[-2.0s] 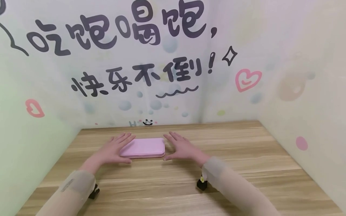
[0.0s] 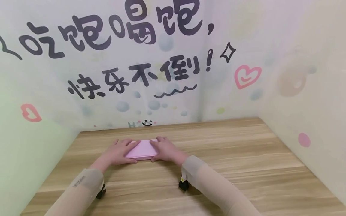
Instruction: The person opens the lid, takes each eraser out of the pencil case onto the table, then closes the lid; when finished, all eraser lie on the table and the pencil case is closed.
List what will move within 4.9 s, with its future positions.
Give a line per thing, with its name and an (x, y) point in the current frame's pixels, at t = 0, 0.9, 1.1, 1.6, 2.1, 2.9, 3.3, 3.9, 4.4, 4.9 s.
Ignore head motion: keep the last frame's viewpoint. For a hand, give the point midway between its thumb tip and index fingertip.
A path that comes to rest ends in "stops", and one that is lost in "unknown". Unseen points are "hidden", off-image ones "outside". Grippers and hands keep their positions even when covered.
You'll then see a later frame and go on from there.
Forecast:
pink pencil case with hinged lid: (142, 149) (142, 149) (141, 149) (141, 145) (142, 142) stops
left hand: (138, 150) (133, 145) (128, 141) (122, 141) (124, 141) (125, 146) stops
right hand: (149, 150) (150, 144) (153, 139) (157, 127) (160, 128) (164, 137) (162, 138) (152, 140) (149, 142) (148, 142)

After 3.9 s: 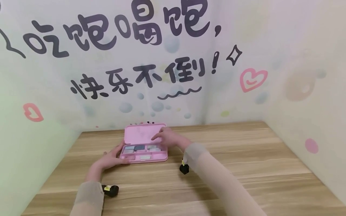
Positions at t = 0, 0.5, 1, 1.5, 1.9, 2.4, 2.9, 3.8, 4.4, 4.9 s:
small grey-green eraser: (152, 147) (152, 147) (152, 147) (152, 147) (152, 145) (159, 139) (171, 140) (181, 139) (183, 139) (184, 140)
right hand: (155, 142) (152, 144) (150, 144) (150, 145) (151, 143) (158, 138) (170, 139) (180, 139) (182, 140) (183, 141)

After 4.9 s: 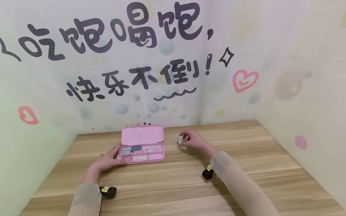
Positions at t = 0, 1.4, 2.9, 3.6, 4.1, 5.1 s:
right hand: (179, 141) (178, 143) (157, 143) (152, 147) stops

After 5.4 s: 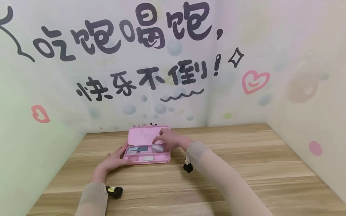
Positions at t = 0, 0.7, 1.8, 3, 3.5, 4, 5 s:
pale lavender eraser: (158, 148) (164, 145) (183, 141) (194, 141) stops
right hand: (158, 146) (165, 144) (183, 141) (194, 143) (193, 143) (193, 143) (191, 141)

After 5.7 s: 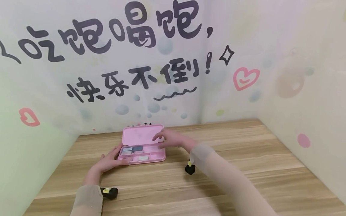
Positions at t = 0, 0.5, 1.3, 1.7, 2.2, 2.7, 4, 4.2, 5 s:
white eraser: (143, 158) (143, 158) (143, 158) (142, 158) (143, 156) (143, 156) (176, 136) (180, 137) (196, 138)
right hand: (155, 144) (142, 154) (141, 157) (142, 158) (142, 154) (143, 154) (175, 135) (179, 135) (195, 136)

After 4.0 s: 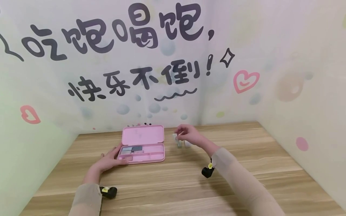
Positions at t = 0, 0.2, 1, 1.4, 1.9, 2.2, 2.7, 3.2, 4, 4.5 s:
white eraser: (176, 137) (180, 137) (195, 139) stops
right hand: (175, 135) (179, 136) (194, 137) (195, 139) (194, 139) (194, 139) (195, 139) (187, 133) (145, 147) (134, 152)

